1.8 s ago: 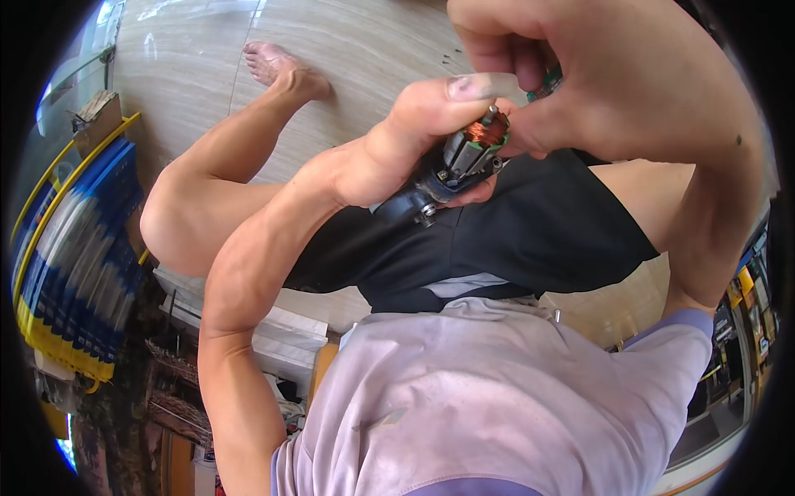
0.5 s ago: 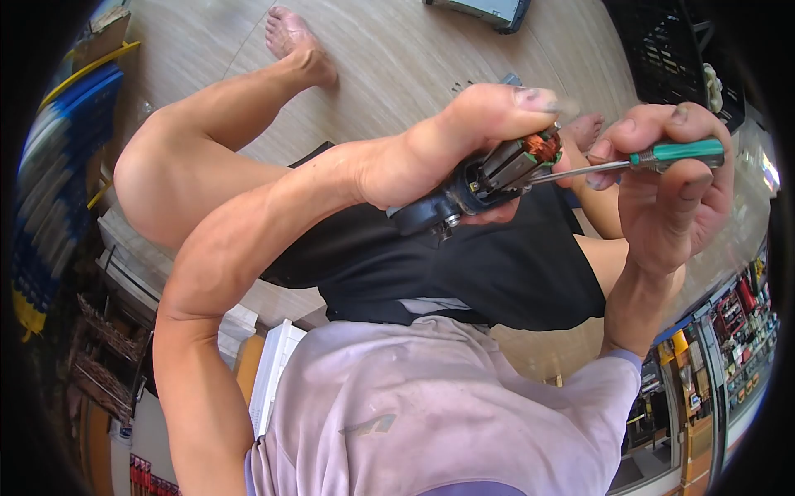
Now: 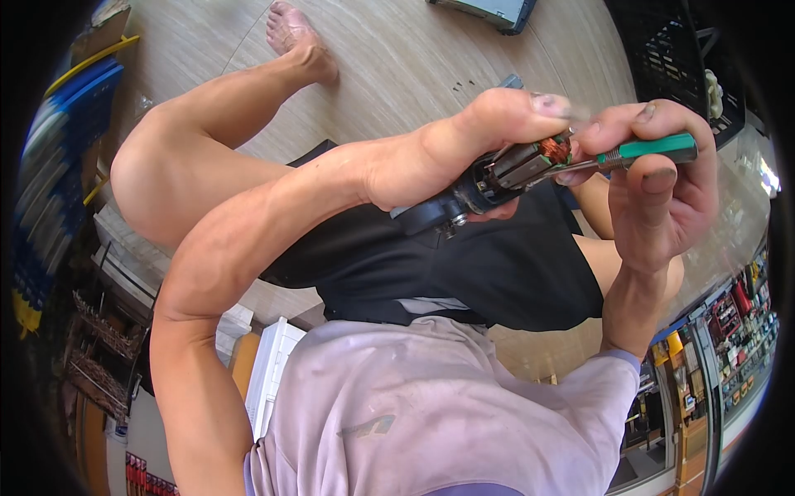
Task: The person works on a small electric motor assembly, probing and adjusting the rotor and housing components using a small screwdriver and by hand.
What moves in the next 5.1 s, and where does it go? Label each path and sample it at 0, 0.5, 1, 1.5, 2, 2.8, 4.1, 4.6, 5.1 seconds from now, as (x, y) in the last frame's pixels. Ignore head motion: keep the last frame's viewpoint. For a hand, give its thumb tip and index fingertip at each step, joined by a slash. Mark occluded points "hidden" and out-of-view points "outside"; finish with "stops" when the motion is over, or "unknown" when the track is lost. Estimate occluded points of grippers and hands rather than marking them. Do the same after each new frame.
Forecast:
small electric motor assembly with copper-wound rotor: (481, 187) (480, 182) (481, 169) (480, 168) (479, 166) (484, 167) (474, 158) (473, 153) (472, 162)
small green-handled screwdriver: (609, 160) (605, 157) (625, 156) (617, 159) (615, 165) (642, 174) (627, 164) (617, 182) (608, 203)
left hand: (546, 104)/(551, 174) (547, 93)/(545, 162) (547, 62)/(546, 169) (542, 60)/(544, 172) (542, 61)/(533, 170) (553, 78)/(557, 150) (528, 61)/(541, 140) (541, 53)/(543, 126) (540, 88)/(547, 133)
right hand: (669, 190)/(634, 104) (669, 179)/(626, 95) (693, 198)/(657, 113) (686, 201)/(647, 114) (669, 211)/(646, 127) (713, 241)/(690, 128) (677, 251)/(662, 135) (646, 270)/(648, 166) (594, 274)/(599, 190)

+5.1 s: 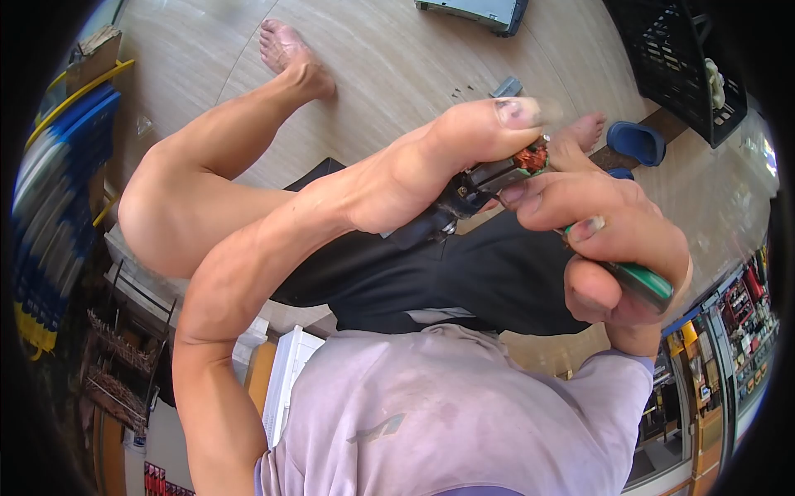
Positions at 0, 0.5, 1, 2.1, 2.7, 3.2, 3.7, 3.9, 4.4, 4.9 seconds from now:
small electric motor assembly with copper-wound rotor: (462, 196) (461, 195) (456, 180) (454, 170) (459, 164) (461, 156) (463, 167) (461, 171) (463, 178) (469, 177)
small green-handled screwdriver: (591, 249) (600, 265) (589, 269) (541, 283) (502, 302) (539, 292) (534, 301) (522, 302) (512, 306) (536, 295)
left hand: (527, 120)/(540, 155) (521, 93)/(527, 157) (482, 70)/(533, 144) (447, 59)/(521, 128) (451, 45)/(525, 119) (397, 23)/(544, 119) (436, 43)/(549, 138) (443, 53)/(544, 139) (462, 67)/(543, 139) (480, 78)/(543, 138)
right hand: (572, 321)/(583, 235) (565, 331)/(581, 220) (583, 364)/(604, 245) (494, 340)/(535, 245) (457, 325)/(501, 253) (505, 349)/(543, 306) (501, 367)/(544, 314) (493, 374)/(537, 316) (484, 359)/(519, 282) (484, 328)/(529, 257)

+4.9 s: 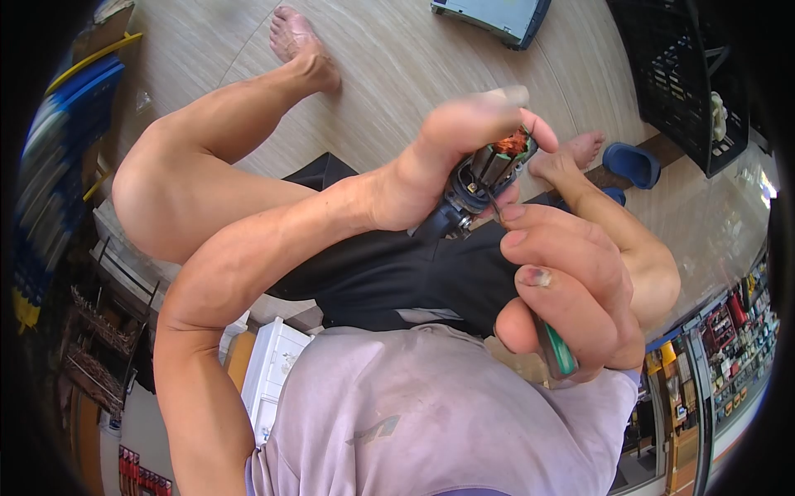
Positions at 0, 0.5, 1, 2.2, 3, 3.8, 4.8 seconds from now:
small electric motor assembly with copper-wound rotor: (475, 188) (477, 188) (490, 185) (495, 168) (497, 170) (498, 170) (505, 168)
small green-handled screwdriver: (535, 310) (509, 322) (478, 317) (479, 285) (498, 287) (511, 290) (479, 274)
left hand: (501, 95)/(548, 157) (511, 101)/(545, 145) (531, 105)/(543, 138) (531, 92)/(537, 127) (507, 101)/(549, 128) (510, 119)/(546, 131) (522, 108)/(546, 130)
right hand: (484, 338)/(532, 274) (465, 309)/(513, 279) (440, 309)/(491, 278) (444, 310)/(485, 284) (462, 304)/(505, 269) (475, 309)/(514, 269) (457, 266)/(497, 262)

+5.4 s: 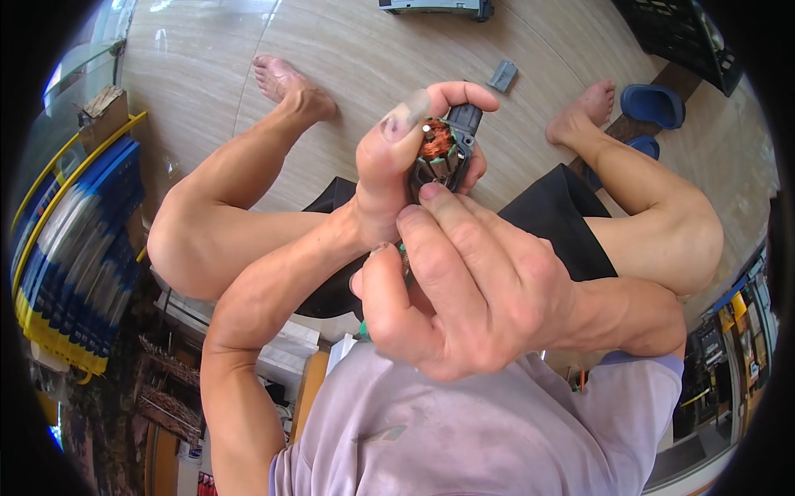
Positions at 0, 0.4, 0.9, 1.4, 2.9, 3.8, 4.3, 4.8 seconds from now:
small electric motor assembly with copper-wound rotor: (442, 156) (444, 165) (419, 173) (414, 187) (407, 233) (406, 249) stops
small green-handled screwdriver: (397, 260) (397, 265) (424, 291) (641, 132) (493, 139) (508, 176) (488, 213) (452, 265)
left hand: (412, 103)/(491, 105) (426, 109)/(491, 114) (382, 90)/(479, 118) (354, 86)/(490, 131) (358, 125)/(478, 181) (370, 164)/(499, 192) (393, 158)/(494, 215) (385, 142)/(479, 210)
right hand: (376, 263)/(410, 247) (376, 264)/(405, 251) (391, 274)/(414, 236) unknown

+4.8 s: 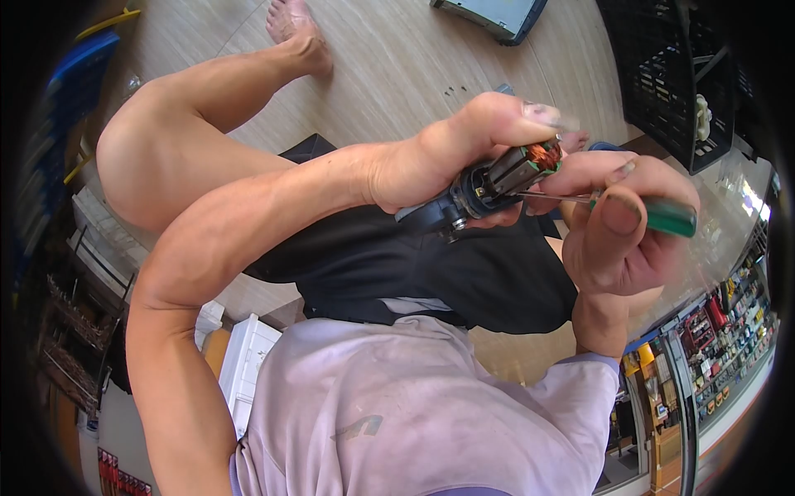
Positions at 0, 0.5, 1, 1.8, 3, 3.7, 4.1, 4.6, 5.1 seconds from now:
small electric motor assembly with copper-wound rotor: (479, 193) (491, 192) (499, 196) (497, 186) (502, 186) (504, 187) (513, 198) (506, 203) (503, 194)
small green-handled screwdriver: (601, 202) (613, 188) (617, 177) (624, 218) (625, 192) (614, 188) (624, 196) (616, 193) (612, 179)
left hand: (537, 92)/(544, 184) (560, 105)/(560, 190) (566, 102)/(557, 192) (574, 89)/(552, 188) (573, 82)/(579, 166) (573, 97)/(555, 184) (585, 107)/(567, 197) (578, 124)/(558, 191) (563, 95)/(546, 196)
right hand: (621, 235)/(607, 170) (676, 187)/(612, 155) (677, 165)/(616, 139) (675, 277)/(655, 184) (686, 233)/(646, 151) (667, 223)/(617, 155) (683, 215)/(629, 168) (656, 182)/(625, 157) (655, 172)/(625, 136)

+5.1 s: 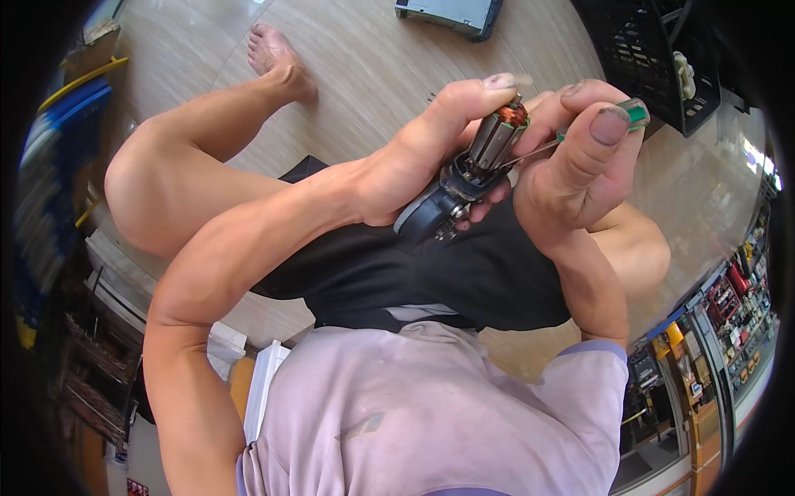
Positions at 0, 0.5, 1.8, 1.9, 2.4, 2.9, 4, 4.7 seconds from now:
small electric motor assembly with copper-wound rotor: (462, 180) (464, 167) (482, 110) (479, 107) (457, 106) (456, 103) (454, 113) (444, 116)
small green-handled screwdriver: (565, 139) (629, 127) (603, 151) (595, 164) (534, 137) (522, 168) (509, 187) (485, 202)
left hand: (495, 68)/(514, 176) (486, 51)/(525, 144) (482, 30)/(495, 122) (476, 23)/(489, 108) (480, 50)/(439, 90) (473, 39)/(438, 85) (481, 55)/(431, 96) (467, 61)/(413, 104)
right hand: (607, 117)/(572, 91) (702, 111)/(636, 68) (530, 139)/(551, 82) (530, 142)/(550, 93) (499, 138)/(503, 115) (498, 139)/(506, 102) (479, 161)/(496, 131) (465, 170)/(487, 134)

